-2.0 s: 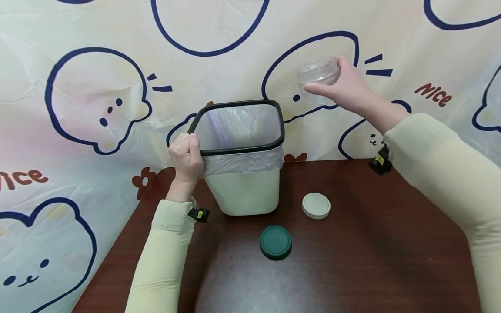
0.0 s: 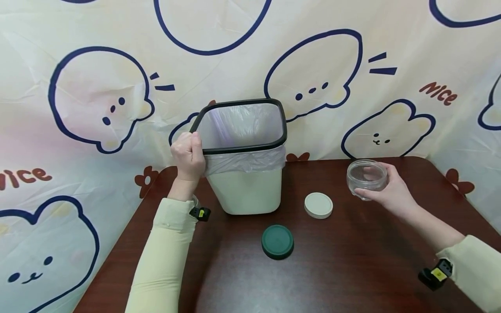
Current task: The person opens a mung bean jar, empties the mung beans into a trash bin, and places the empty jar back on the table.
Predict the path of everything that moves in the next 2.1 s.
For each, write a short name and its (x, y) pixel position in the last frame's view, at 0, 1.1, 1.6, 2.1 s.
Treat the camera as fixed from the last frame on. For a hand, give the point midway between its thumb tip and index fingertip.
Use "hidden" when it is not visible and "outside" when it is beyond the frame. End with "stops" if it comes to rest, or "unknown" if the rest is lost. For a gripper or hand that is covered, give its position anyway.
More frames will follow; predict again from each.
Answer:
clear plastic jar: (366, 179) (365, 200) stops
right hand: (361, 177) (359, 197) (359, 201) (360, 202)

